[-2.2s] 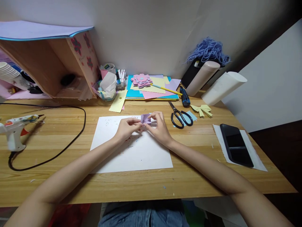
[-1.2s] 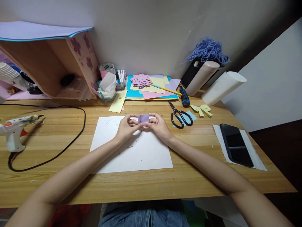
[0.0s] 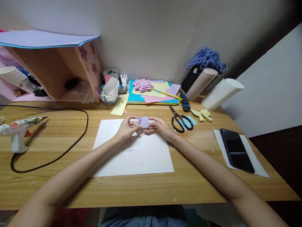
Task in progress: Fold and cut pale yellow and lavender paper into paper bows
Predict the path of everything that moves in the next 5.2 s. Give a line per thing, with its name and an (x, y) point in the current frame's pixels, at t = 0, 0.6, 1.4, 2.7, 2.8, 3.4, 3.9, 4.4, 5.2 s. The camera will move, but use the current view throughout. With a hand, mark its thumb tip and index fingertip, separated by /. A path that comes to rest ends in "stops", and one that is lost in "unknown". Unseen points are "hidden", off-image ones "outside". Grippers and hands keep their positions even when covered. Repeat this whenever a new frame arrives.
left hand: (144, 127)/(138, 120) (143, 128)/(140, 119) (143, 126)/(139, 123) (135, 120)/(131, 122) (134, 119)/(131, 121) (136, 120)/(133, 122) (146, 127)/(139, 121) (146, 125)/(142, 121) (147, 128)/(145, 127)
right hand: (149, 124)/(146, 120) (153, 120)/(149, 122) (150, 125)/(154, 126) (157, 118)/(159, 120) (156, 118)/(158, 120) (150, 123)/(149, 120) (147, 126)/(147, 124) (147, 125)/(145, 124) (149, 123)/(149, 127)

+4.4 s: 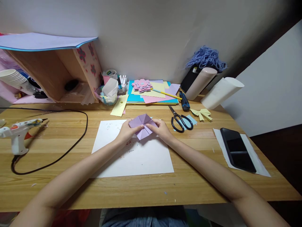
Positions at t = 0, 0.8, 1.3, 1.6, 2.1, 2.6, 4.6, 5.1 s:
left hand: (145, 126)/(141, 122) (146, 129)/(145, 127) (146, 128)/(146, 125) (146, 129)/(145, 127) (145, 127)/(145, 127) (144, 126)/(143, 129) (145, 127)/(145, 125) (144, 125)/(145, 122)
right hand: (147, 125)/(145, 125) (148, 124)/(149, 128) (147, 126)/(148, 129) (147, 126)/(147, 129) (146, 132)/(144, 130) (147, 135)/(143, 130) unknown

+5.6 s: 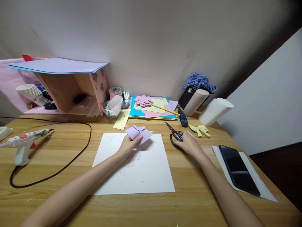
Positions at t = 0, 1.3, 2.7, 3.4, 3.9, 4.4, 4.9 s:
black scissors: (176, 135) (161, 154) stops
right hand: (177, 141)/(179, 136) (169, 142)/(158, 163) (167, 143)/(158, 163) (166, 144)/(157, 162) (165, 144)/(158, 160) (164, 144)/(158, 160) (168, 143)/(158, 161)

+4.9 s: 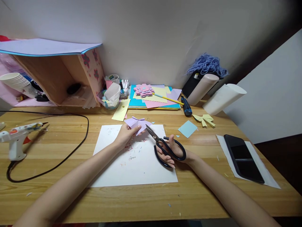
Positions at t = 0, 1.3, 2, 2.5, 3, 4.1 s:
black scissors: (163, 145) (162, 145) (161, 144) (159, 138) stops
right hand: (172, 134)/(160, 153) (170, 135)/(160, 152) (168, 133)/(158, 150) (166, 127)/(158, 146) (164, 131)/(157, 146) (167, 128)/(159, 146)

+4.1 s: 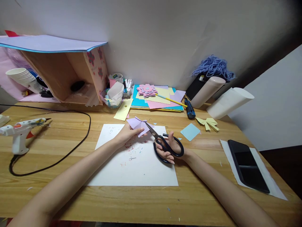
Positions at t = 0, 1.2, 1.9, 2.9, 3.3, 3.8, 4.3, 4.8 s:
folded lavender paper: (139, 125) (138, 123) (140, 149) (142, 130) (146, 137) (147, 129) (131, 123) (134, 124)
black scissors: (162, 142) (162, 143) (165, 132) (166, 134) (166, 134) (166, 134) (161, 143) (159, 141)
left hand: (145, 129)/(146, 123) (141, 126)/(143, 125) (137, 149)/(142, 152) (146, 133)/(148, 129) (143, 138)/(145, 142) (150, 135)/(144, 145) (136, 125)/(135, 140) (141, 129)/(138, 145)
right hand: (170, 130)/(161, 148) (174, 133)/(161, 151) (156, 138)/(160, 137) (157, 134)/(158, 136) (156, 137)/(160, 136) (160, 131)/(159, 134) (156, 154)/(165, 148) (154, 153)/(163, 147)

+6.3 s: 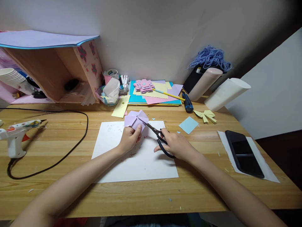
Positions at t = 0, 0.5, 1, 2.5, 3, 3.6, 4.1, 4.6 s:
folded lavender paper: (136, 119) (137, 120) (138, 120) (132, 127) stops
black scissors: (158, 136) (158, 136) (159, 136) (158, 144) stops
right hand: (153, 146)/(163, 140) (153, 148)/(162, 139) (153, 148)/(163, 139) (161, 147)/(156, 152) (159, 147)/(157, 153) (162, 148)/(158, 154) (160, 148)/(159, 153) (158, 148)/(159, 153)

